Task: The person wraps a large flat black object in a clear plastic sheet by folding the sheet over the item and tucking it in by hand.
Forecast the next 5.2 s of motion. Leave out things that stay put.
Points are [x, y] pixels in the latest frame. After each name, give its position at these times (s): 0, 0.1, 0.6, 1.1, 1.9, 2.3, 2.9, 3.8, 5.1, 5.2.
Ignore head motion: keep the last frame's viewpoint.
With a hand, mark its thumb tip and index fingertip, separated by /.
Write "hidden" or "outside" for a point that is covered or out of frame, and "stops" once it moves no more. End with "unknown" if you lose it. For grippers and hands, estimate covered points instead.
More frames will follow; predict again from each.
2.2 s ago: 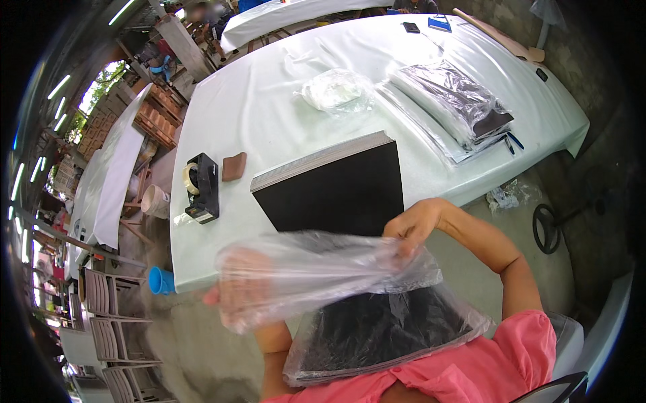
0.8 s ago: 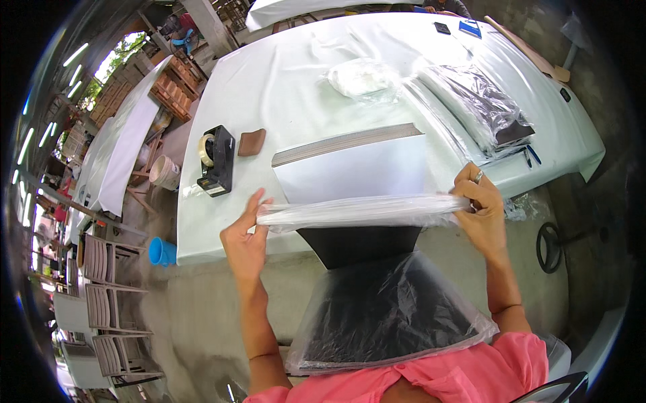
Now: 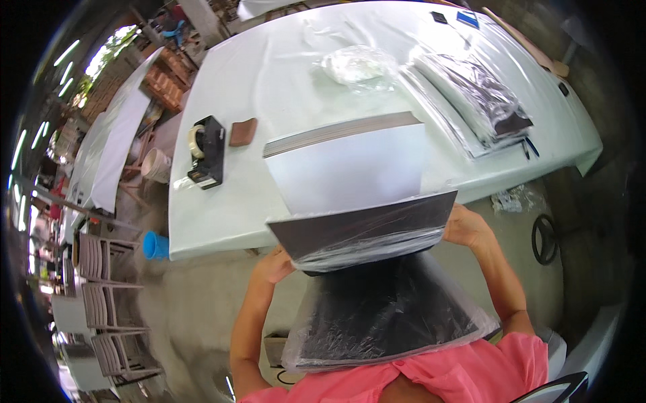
black and white board: [363, 234] [364, 250] [367, 290] [365, 299] [378, 294] stops
clear plastic bag: [365, 245] [365, 253] [365, 292] [364, 301] [377, 296] stops
bundle of clear plastic bags: [357, 65] [357, 65] [357, 65] [357, 65] [351, 66] [363, 82] [315, 27] [399, 16] outside outside
crinkled clear outer wrapper: [360, 70] [360, 70] [360, 70] [360, 70] [353, 65] [363, 82] [290, 21] [358, 80] stops
left hand: [303, 264]/[305, 246] [299, 275]/[302, 263] [311, 270]/[313, 280] [316, 269]/[315, 264] [240, 248]/[242, 227] [236, 153]/[226, 113] [275, 29]/[283, 37] [318, 55]/[281, 41] [316, 7]/[334, 27] [283, 3]/[330, 23]
right hand: [441, 213]/[427, 207] [432, 216]/[419, 213] [412, 242]/[410, 238] [438, 225]/[438, 226] [356, 86]/[368, 63] [381, 81]/[376, 69] [406, 3]/outside [406, 16]/[407, 10] [370, 60]/[350, 28] [380, 42]/[359, 22]

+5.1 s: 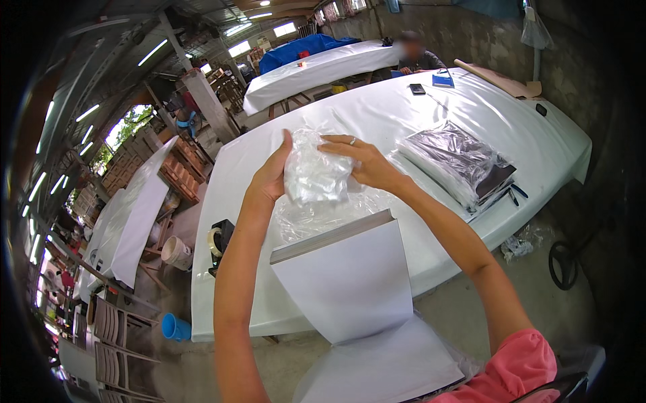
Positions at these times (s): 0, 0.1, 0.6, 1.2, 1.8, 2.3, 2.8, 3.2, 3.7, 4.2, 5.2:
clear plastic bag: hidden hidden hidden hidden [307, 177] [252, 124] [306, 185] [340, 205] [337, 282] [347, 290] [337, 299]
bundle of clear plastic bags: [317, 168] [322, 162] [333, 152] [353, 148] [388, 189] stops
left hand: [294, 132]/[313, 143] [268, 133]/[310, 141] [326, 158]/[321, 147] [317, 171]/[301, 151] [278, 151]/[281, 142] [173, 108]/[186, 90] [215, 202]/[158, 183] [292, 216]/[336, 211] [302, 268]/[302, 233] [324, 285]/[322, 234] [304, 259]/[301, 239]
right hand: [345, 171]/[323, 147] [351, 152]/[329, 140] [354, 129]/[351, 123] [368, 145]/[362, 144] [344, 202]/[335, 194] [358, 146]/[334, 151] [384, 145]/[383, 136] [375, 183]/[399, 97] [371, 251]/[355, 213] [380, 261]/[367, 229] [377, 346]/[377, 338]

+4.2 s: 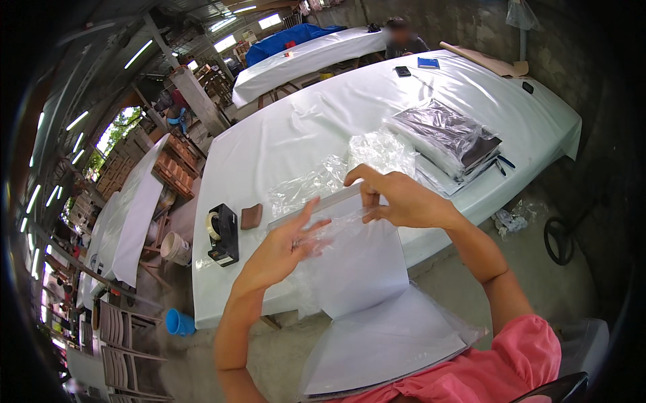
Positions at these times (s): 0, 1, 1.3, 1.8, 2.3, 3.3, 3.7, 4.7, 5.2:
black and white board: [351, 258] [351, 258] [351, 258] [351, 258] [351, 258] [351, 258] [343, 254] [345, 279] [355, 282]
clear plastic bag: [338, 247] [327, 259] [341, 270] [340, 315] [343, 315] [367, 279] [329, 256] [337, 281] [346, 278]
left hand: [316, 244]/[312, 197] [297, 226]/[294, 209] [373, 274]/[332, 206] [283, 293]/[289, 293] [308, 269]/[298, 253] [314, 332]/[335, 294] [280, 286]/[266, 256] [270, 289]/[283, 259] [273, 297]/[288, 282]
right hand: [367, 217]/[352, 187] [371, 299]/[370, 290] [350, 263]/[358, 252] [384, 277]/[381, 271] [420, 284]/[407, 290] [445, 194]/[426, 200] [401, 217]/[382, 194] [402, 246]/[399, 244] [402, 238]/[391, 232]

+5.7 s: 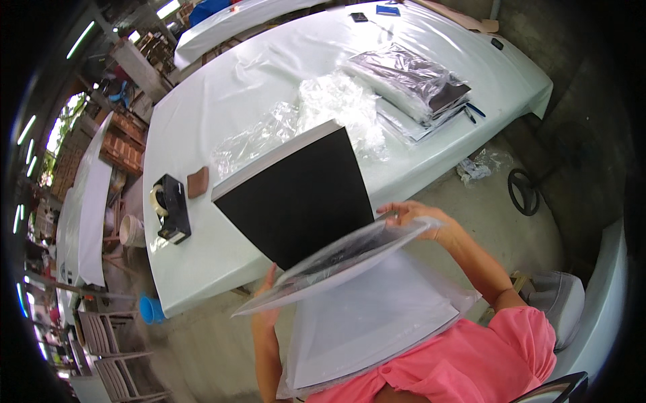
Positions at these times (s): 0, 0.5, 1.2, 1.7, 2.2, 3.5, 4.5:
black and white board: [338, 264] [359, 301] [370, 304] stops
clear plastic bag: [338, 266] [364, 305] [374, 307] stops
clear plastic bag: hidden hidden hidden hidden hidden [306, 103] [219, 108]
left hand: [280, 287]/[270, 269] [291, 295]/[283, 274] [254, 309]/[240, 287] [247, 165]/[246, 125] [314, 104]/[313, 83] [289, 76]/[288, 67] [116, 103]/[123, 90]
right hand: [394, 220]/[381, 208] [384, 243]/[383, 237] [410, 198]/[405, 197] [343, 97]/[342, 97] [349, 90]/[355, 90] [300, 109]/[301, 93] [313, 75]/[297, 99]

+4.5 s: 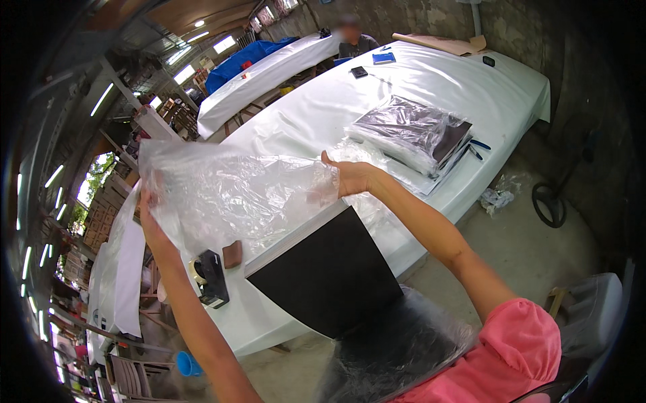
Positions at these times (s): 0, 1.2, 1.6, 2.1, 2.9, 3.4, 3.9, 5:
clear plastic bag: [240, 196] [258, 243] [248, 239] [315, 296] [276, 346] [292, 352] [347, 306] [306, 355]
left hand: [148, 193]/[153, 179] [278, 220]/[259, 195] [203, 239]/[158, 228] [308, 300]/[308, 296] [253, 370]/[260, 353] [251, 371]/[252, 353] [289, 308]/[238, 254] [207, 374]/[222, 371]
right hand: [318, 155]/[309, 179] [285, 242]/[293, 207] [314, 215]/[328, 199] [335, 310]/[333, 279] [333, 241]/[332, 257] [371, 280]/[354, 289] [352, 278]/[356, 269] [356, 312]/[365, 313]

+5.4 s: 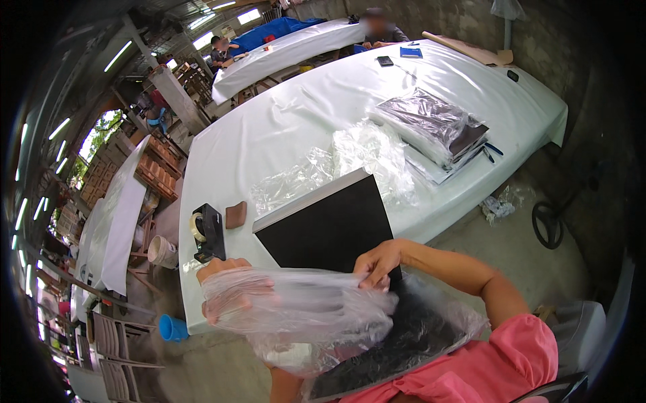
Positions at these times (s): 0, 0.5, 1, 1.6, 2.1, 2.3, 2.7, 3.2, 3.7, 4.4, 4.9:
black and white board: [333, 240] [333, 240] [333, 240] [333, 240] [336, 246] [333, 252] [331, 286] [337, 290] [340, 286] [358, 303] [376, 334]
clear plastic bag: [303, 314] [310, 317] [287, 269] [332, 244] [327, 250] [327, 257] [334, 267] [337, 283] [344, 277] [361, 303] [377, 338]
left hand: [220, 326]/[239, 326] [201, 316]/[226, 308] [251, 294]/[259, 276] [270, 276]/[260, 249] [257, 271]/[245, 241] [254, 278]/[241, 246] [253, 280]/[252, 242] [262, 293]/[289, 281] [286, 302]/[282, 283] [320, 316]/[322, 304] [321, 322]/[317, 312]
right hand: [364, 290]/[371, 292] [368, 287]/[373, 289] [356, 246]/[341, 251] [390, 211]/[371, 187] [399, 211]/[377, 167] [409, 224]/[386, 183] [404, 236]/[402, 235] [397, 223]/[378, 216] [405, 223]/[389, 217] [412, 269]/[406, 268] [404, 276]/[404, 271]

